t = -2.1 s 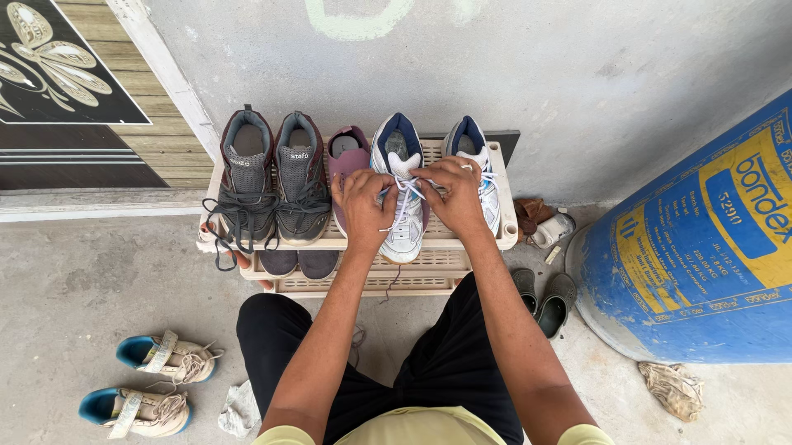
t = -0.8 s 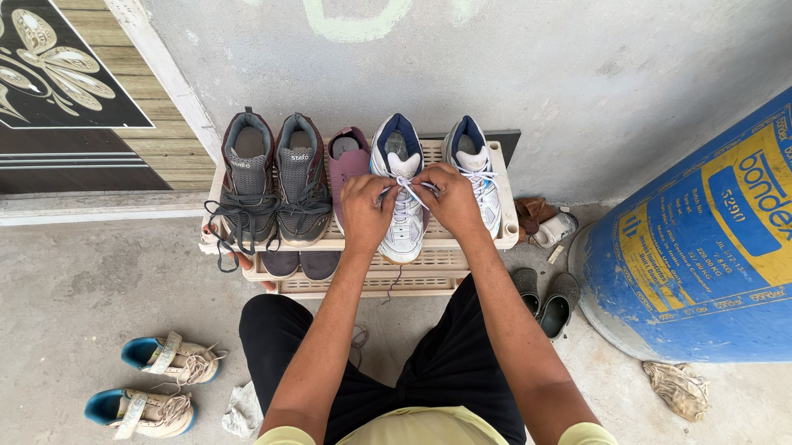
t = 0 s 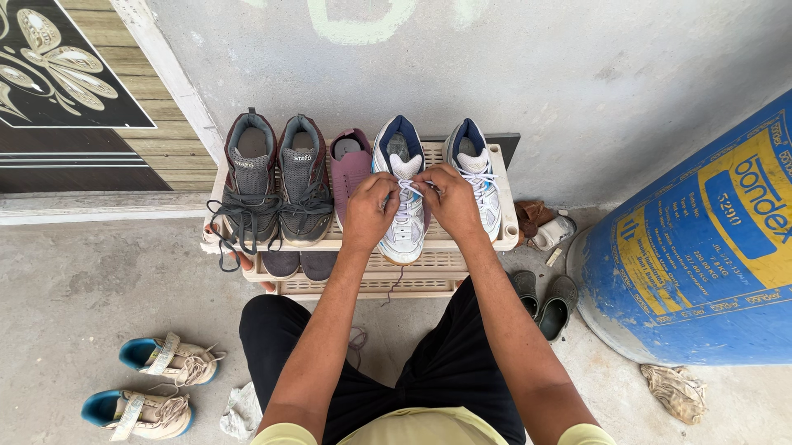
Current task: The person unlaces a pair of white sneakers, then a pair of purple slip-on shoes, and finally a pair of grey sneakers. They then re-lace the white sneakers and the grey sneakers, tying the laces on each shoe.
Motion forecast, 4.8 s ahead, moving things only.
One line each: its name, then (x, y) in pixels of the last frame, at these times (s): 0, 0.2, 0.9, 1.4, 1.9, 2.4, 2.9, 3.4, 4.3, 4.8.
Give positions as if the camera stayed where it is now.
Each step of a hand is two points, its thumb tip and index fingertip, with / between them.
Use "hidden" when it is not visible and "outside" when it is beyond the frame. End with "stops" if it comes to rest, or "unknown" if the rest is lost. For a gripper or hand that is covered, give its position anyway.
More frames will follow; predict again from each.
left hand: (397, 193)/(394, 190) (397, 192)/(393, 188) (396, 185)/(395, 183) (394, 188)/(391, 183) (398, 191)/(400, 185) (405, 182)/(402, 183) (395, 186)/(397, 184) (394, 191)/(405, 192) (388, 194)/(398, 193) (352, 209)/(340, 196)
right hand: (417, 187)/(417, 180) (417, 188)/(418, 182) (422, 185)/(423, 180) (428, 192)/(430, 187) (423, 183)/(417, 187) (419, 182)/(418, 192) (427, 188)/(417, 196) (424, 193)/(417, 195) (432, 196)/(425, 196) (450, 203)/(455, 192)

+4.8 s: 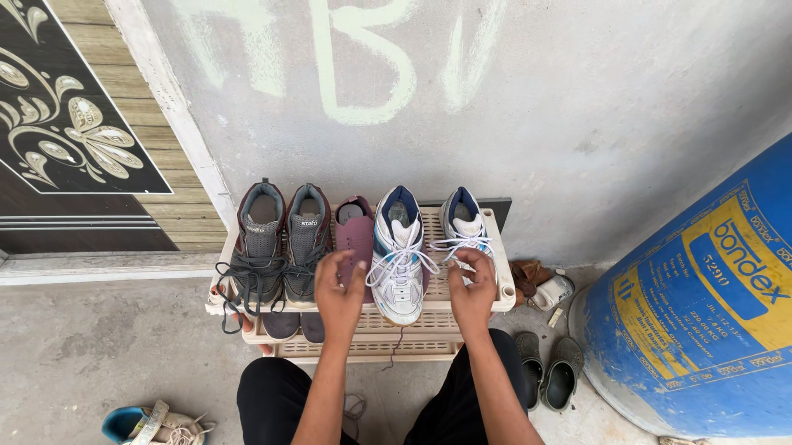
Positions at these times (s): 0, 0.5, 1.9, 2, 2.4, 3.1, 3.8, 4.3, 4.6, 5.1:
white and blue sneaker: (398, 257) (402, 256) (395, 237) (398, 241) (415, 252) (431, 238) (420, 232) (444, 226) (433, 232) (420, 235)
white and blue sneaker: (468, 237) (468, 237) (468, 237) (468, 237) (468, 237) (468, 237) (463, 234) (488, 230) (478, 234) (467, 234)
purple slip-on shoe: hidden hidden hidden hidden (388, 220) (399, 236) stops
left hand: (361, 267)/(350, 255) (391, 272)/(390, 260) (390, 283)/(376, 267) (387, 286)/(376, 270) (398, 293)/(389, 276) (426, 277)/(415, 265) (434, 277)/(411, 266) (451, 275)/(429, 256) (444, 276)/(421, 258) (420, 294)/(398, 282)
right hand: (452, 262)/(457, 252) (420, 262)/(421, 245) (421, 277)/(434, 253) (422, 268)/(425, 261) (426, 256)/(421, 248) (494, 279)/(504, 280) (474, 275)/(472, 281) (499, 269)/(498, 267) (494, 269)/(493, 264) (482, 270)/(488, 264)

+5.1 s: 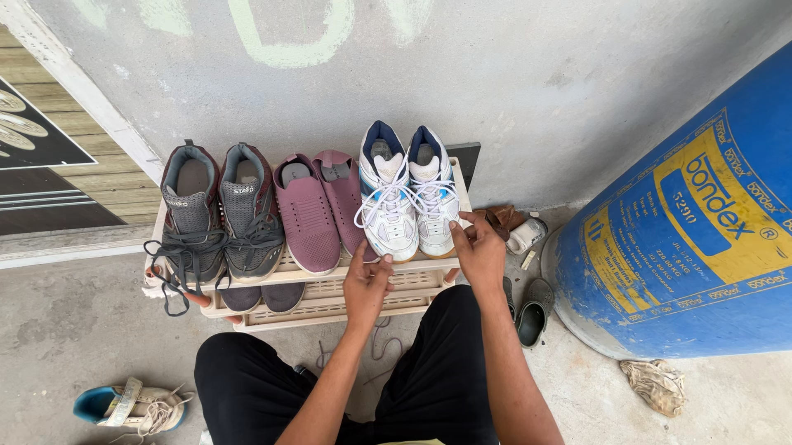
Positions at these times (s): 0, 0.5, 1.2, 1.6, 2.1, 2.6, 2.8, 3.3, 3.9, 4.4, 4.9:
white and blue sneaker: (433, 192) (446, 204) stops
purple slip-on shoe: (306, 215) (306, 215) (311, 222) (292, 209) (273, 199) (257, 179) (216, 190) (150, 199) (168, 218) (147, 226) outside
purple slip-on shoe: (343, 201) (343, 201) (351, 216) (344, 210) (335, 201) (318, 184) (280, 189) (220, 191) (236, 206) (215, 209) (22, 360)
left hand: (387, 259)/(364, 247) (325, 267)/(315, 268) (329, 255)/(311, 259) (312, 243)/(287, 239) (283, 238)/(271, 234) (274, 242)/(248, 228) (235, 247)/(221, 238) (163, 268)/(149, 254) (177, 278)/(173, 268) (163, 294)/(145, 281) outside
right hand: (451, 229)/(458, 222) (382, 264)/(384, 260) (381, 245)/(376, 248) (370, 247)/(360, 247) (352, 246)/(343, 246) (329, 240)/(336, 231) (307, 242)/(313, 234) (244, 253)/(253, 246) (246, 264)/(257, 259) (237, 265)/(261, 244) (81, 407)/(90, 370)

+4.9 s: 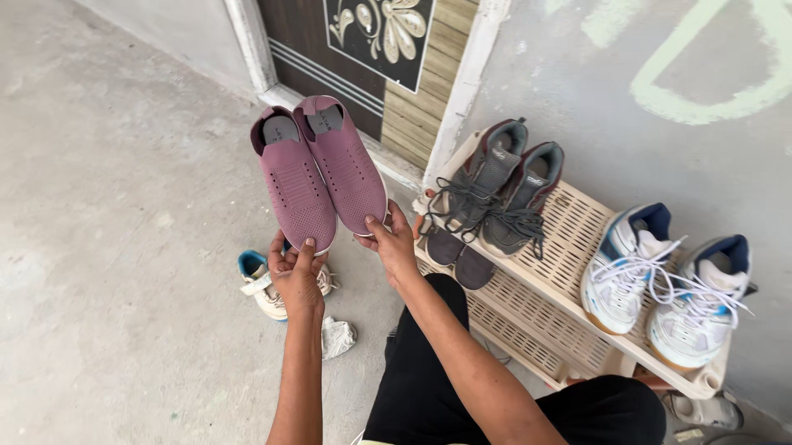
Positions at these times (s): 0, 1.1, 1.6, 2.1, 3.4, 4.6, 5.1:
white and blue sneaker: (625, 269) (625, 269) (625, 269) (625, 269) (624, 242) (615, 251) (623, 252)
white and blue sneaker: (699, 303) (699, 303) (699, 303) (699, 303) (712, 275) (730, 279) (768, 274)
purple slip-on shoe: (293, 183) (195, 374) (195, 374) hidden hidden hidden hidden
purple slip-on shoe: (345, 166) (238, 332) (238, 332) (238, 332) hidden hidden hidden
left hand: (308, 243)/(285, 230) (235, 400)/(227, 424) (341, 270)/(346, 256) (589, 276)/(573, 244) (622, 260)/(625, 212) (634, 255)/(656, 219) (620, 249)/(626, 229)
right hand: (368, 216)/(376, 199) (288, 378)/(293, 351) (375, 256)/(372, 245) (649, 298)/(668, 292) (684, 273)/(714, 246) (679, 284)/(699, 246) (679, 242)/(682, 232)

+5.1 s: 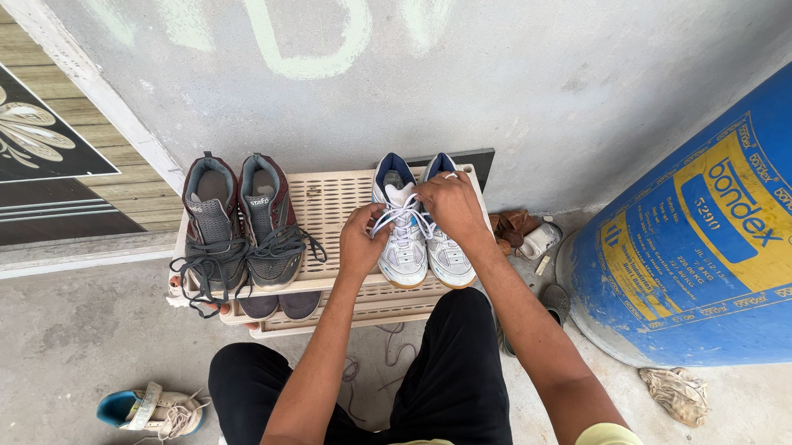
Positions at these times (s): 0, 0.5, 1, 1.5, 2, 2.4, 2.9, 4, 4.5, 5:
left hand: (391, 227)/(384, 207) (375, 230)/(380, 216) (377, 241)/(371, 224) (383, 230)/(383, 226) (399, 257)/(369, 226) (412, 294)/(372, 232) (411, 289)/(369, 229) (348, 272)/(355, 255) (346, 287)/(352, 271) (295, 351)/(287, 337)
right hand: (418, 197)/(415, 187) (416, 237)/(420, 235) (421, 230)/(429, 213) (411, 236)/(412, 232) (443, 243)/(446, 237) (445, 285)/(472, 256) (447, 283)/(469, 253) (357, 300)/(347, 272) (365, 314)/(342, 281) (366, 334)/(363, 331)

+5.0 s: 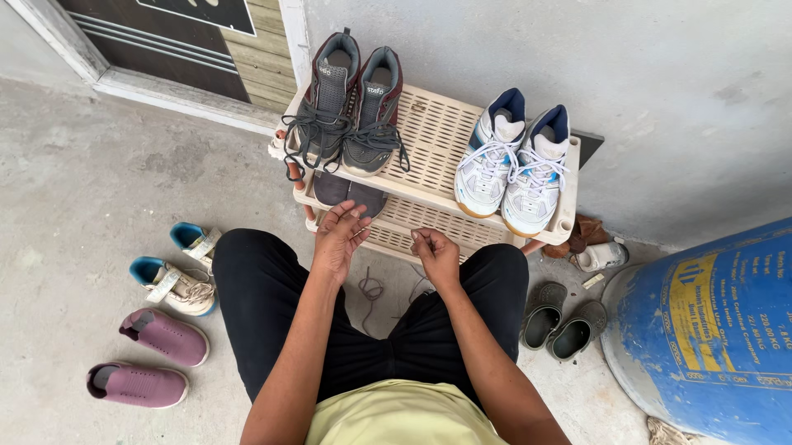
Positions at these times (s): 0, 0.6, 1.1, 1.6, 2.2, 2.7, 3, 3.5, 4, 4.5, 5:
grey and maroon sneaker: (324, 101) (324, 101) (324, 101) (324, 101) (324, 101) (324, 101) (324, 101) (324, 101) (324, 101) (325, 114) (373, 126)
grey and maroon sneaker: (374, 112) (374, 112) (374, 112) (374, 112) (374, 112) (374, 112) (374, 112) (374, 112) (360, 124) (369, 129) (415, 138)
purple shoelace: (370, 293) (370, 293) (370, 293) (370, 293) (371, 286) (316, 243) (292, 199) (276, 210) (297, 183) (319, 160) (361, 172)
left hand: (354, 214)/(351, 203) (331, 210)/(337, 208) (342, 213)/(348, 213) (340, 214)/(345, 213) (315, 217)/(322, 218) (290, 198)/(295, 199) (263, 185)/(275, 176) (259, 207)/(268, 210) (295, 178)/(298, 181) (322, 157)/(324, 163) (366, 162)/(368, 173)
right hand: (413, 233)/(411, 232) (387, 242)/(386, 240) (375, 243)/(374, 243) (362, 273)/(363, 273) (365, 310)/(364, 293) (322, 242)/(318, 243) (300, 194)/(295, 192) (294, 201)/(290, 192) (359, 142)/(365, 123) (370, 124)/(373, 111) (415, 128)/(420, 114)

